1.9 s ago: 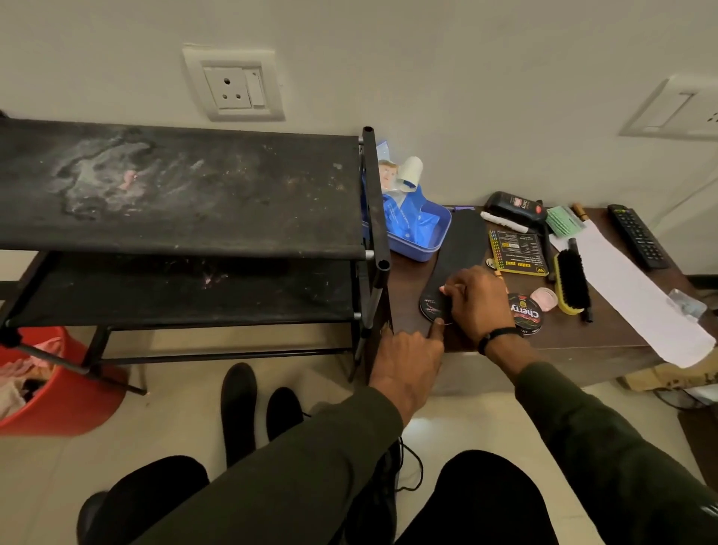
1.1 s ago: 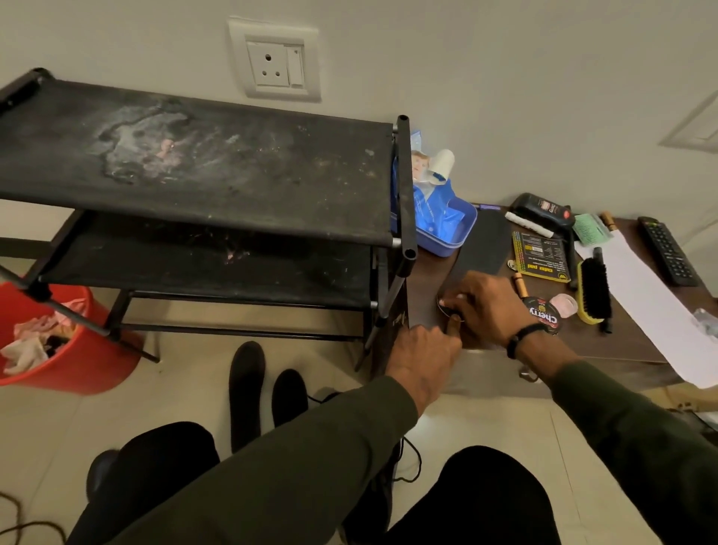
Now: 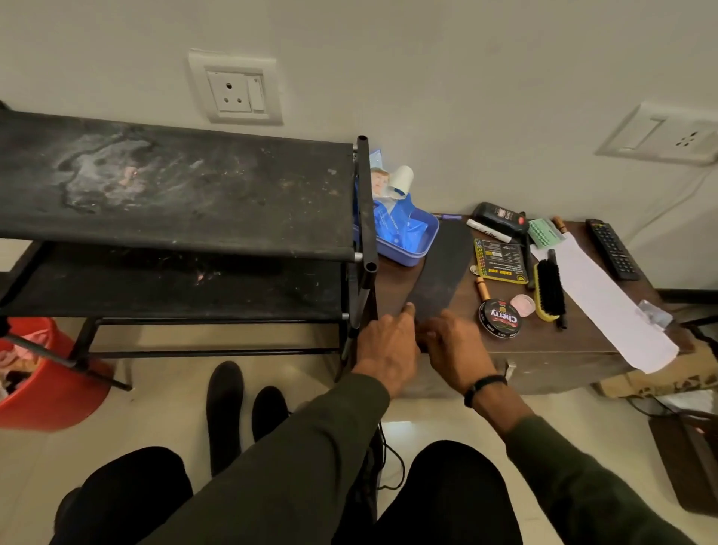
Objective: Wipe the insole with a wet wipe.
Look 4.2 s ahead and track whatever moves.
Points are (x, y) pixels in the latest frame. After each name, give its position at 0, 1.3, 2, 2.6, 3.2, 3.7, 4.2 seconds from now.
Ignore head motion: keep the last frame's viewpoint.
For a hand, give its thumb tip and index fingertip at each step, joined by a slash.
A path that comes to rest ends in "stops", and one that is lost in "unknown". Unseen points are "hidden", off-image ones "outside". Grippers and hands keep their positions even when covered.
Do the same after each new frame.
dark insole: (441, 273) (445, 263) (440, 271) (441, 276) (440, 270) (429, 308) (167, 430)
crumpled pinkish wet wipe: hidden (410, 295) (454, 261) (462, 297) (472, 349) (465, 348) (245, 417)
left hand: (406, 332)/(410, 294) (399, 326)/(414, 296) (410, 321)/(410, 292) (393, 330)/(413, 299) (440, 321)/(403, 292) (434, 353)/(416, 342) outside
right hand: (422, 334)/(416, 338) (417, 294)/(419, 302) (452, 261)/(458, 268) (407, 334)/(400, 338) (480, 350)/(485, 339) (494, 355)/(477, 336) (266, 426)/(257, 395)

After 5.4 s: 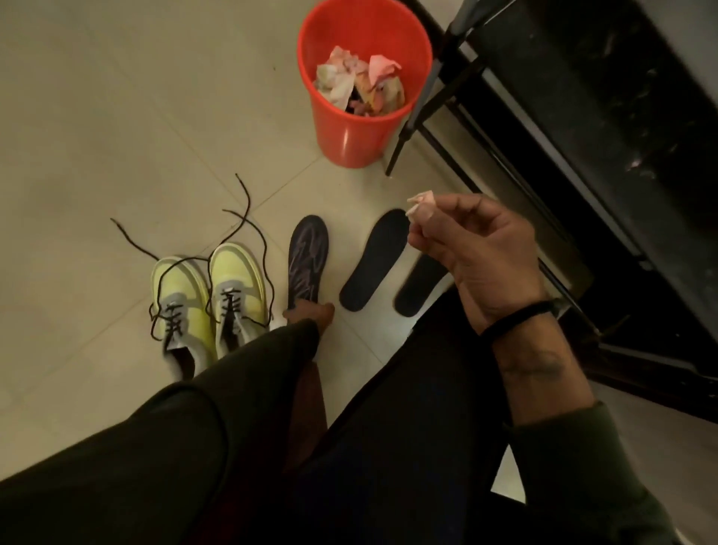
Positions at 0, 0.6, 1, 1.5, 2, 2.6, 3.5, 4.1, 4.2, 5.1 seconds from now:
dark insole with chalky scribbles: (307, 262) (317, 259) (360, 248) outside outside outside outside outside outside outside
crumpled pinkish wet wipe: (421, 205) (413, 212) (464, 219) outside outside outside hidden hidden hidden hidden
left hand: (329, 305)/(301, 307) (315, 312)/(296, 315) (373, 255)/(368, 267) (715, 467)/(635, 423) outside outside outside outside outside outside
right hand: (424, 217)/(431, 211) (417, 211)/(418, 196) (452, 231)/(470, 208) outside outside outside outside outside outside outside

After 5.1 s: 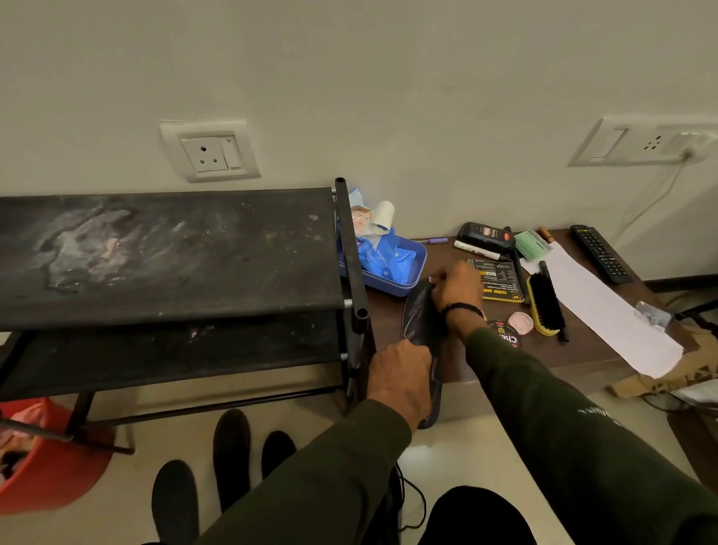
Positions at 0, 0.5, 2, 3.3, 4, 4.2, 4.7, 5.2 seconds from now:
dark insole with chalky scribbles: (423, 335) (419, 337) (423, 364) (421, 353) (433, 316) (432, 312) stops
crumpled pinkish wet wipe: hidden hidden (390, 314) (414, 317) (451, 354) (429, 353) (434, 319) (425, 331)
left hand: (421, 386)/(420, 364) (420, 387)/(419, 363) (412, 400)/(407, 384) (412, 400)/(408, 384) (427, 374)/(426, 357) (414, 390)/(422, 371) (411, 415)/(418, 371) (392, 416)/(415, 360)
right hand: (437, 281)/(436, 282) (429, 281)/(431, 293) (395, 316)/(397, 320) (421, 317)/(427, 321) (459, 356)/(455, 348) (434, 354)/(433, 349) (440, 318)/(439, 323) (429, 335)/(423, 338)

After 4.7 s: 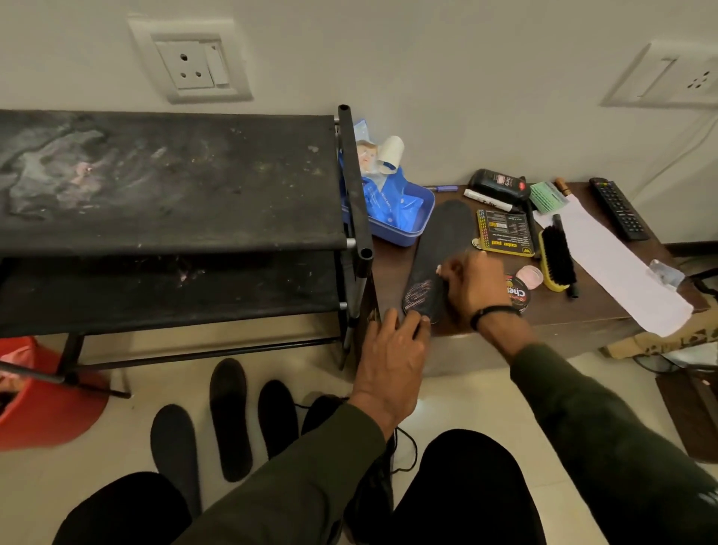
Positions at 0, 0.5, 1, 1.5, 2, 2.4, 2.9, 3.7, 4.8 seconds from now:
crumpled pinkish wet wipe: (440, 270) (430, 281) (408, 306) (410, 293) (404, 295) hidden hidden (417, 280) (445, 255)
left hand: (411, 365)/(421, 322) (393, 365)/(419, 310) (399, 369)/(418, 322) (393, 370)/(422, 313) (400, 368)/(420, 328) (405, 371)/(420, 345) (410, 374)/(422, 323) (416, 370)/(425, 317) (399, 374)/(421, 313)
right hand: (446, 268)/(445, 274) (434, 285)/(428, 289) (421, 311)/(414, 314) (418, 288)/(415, 291) (413, 293)/(411, 294) (404, 298)/(401, 299) (416, 287)/(414, 290) (422, 280)/(417, 281) (449, 257)/(456, 263)

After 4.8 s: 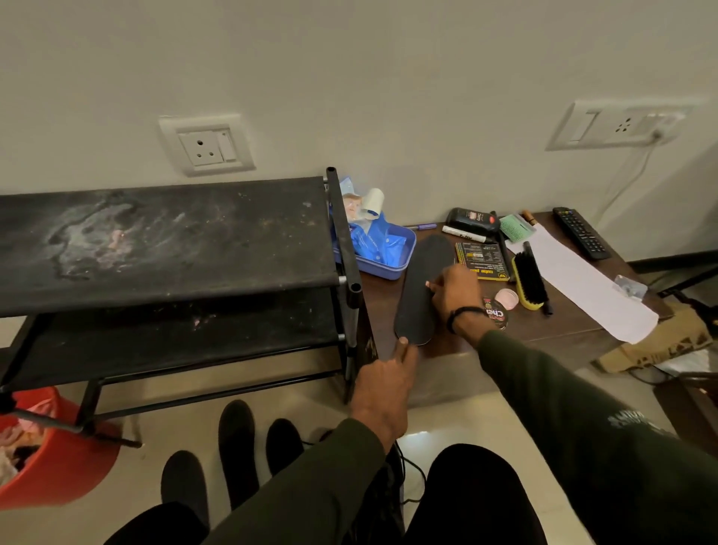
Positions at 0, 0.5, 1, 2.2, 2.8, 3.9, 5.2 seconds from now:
dark insole with chalky scribbles: (421, 289) (421, 287) (423, 291) (424, 284) (393, 342) outside (122, 544)
crumpled pinkish wet wipe: (429, 284) (425, 310) (441, 234) (474, 337) (467, 308) outside hidden
left hand: (395, 395)/(410, 338) (414, 365)/(419, 348) (419, 372)/(419, 338) (441, 332)/(419, 323) (408, 427)/(399, 437) outside outside
right hand: (433, 286)/(439, 291) (429, 311)/(428, 312) (442, 235)/(447, 235) (481, 337)/(473, 327) (473, 297)/(454, 291) outside (62, 395)/(93, 385)

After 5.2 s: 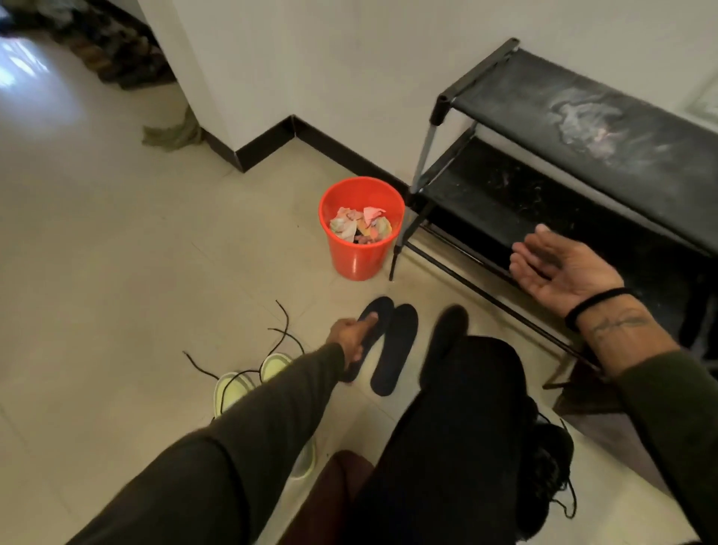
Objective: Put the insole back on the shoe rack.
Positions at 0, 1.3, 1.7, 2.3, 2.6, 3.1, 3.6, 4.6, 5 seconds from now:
black insole: (444, 340) (448, 341) (454, 344) (541, 331) (620, 362) (632, 287) (608, 277) (601, 286) (601, 286)
black insole: hidden (478, 380) (480, 366) (632, 423) outside outside (700, 317) (688, 309) hidden
left hand: (377, 314)/(365, 328) (450, 385)/(430, 360) (451, 378)/(440, 366) (570, 337)/(558, 343) (695, 385)/(664, 379) (652, 329)/(646, 312) (615, 290)/(605, 263) (538, 301)/(526, 306) (369, 358)/(349, 355)
right hand: (533, 230)/(526, 235) (445, 416)/(474, 424) (463, 408)/(464, 419) (646, 427)/(638, 427) outside outside (677, 352)/(679, 352) (533, 359)/(531, 355) (418, 386)/(420, 394)

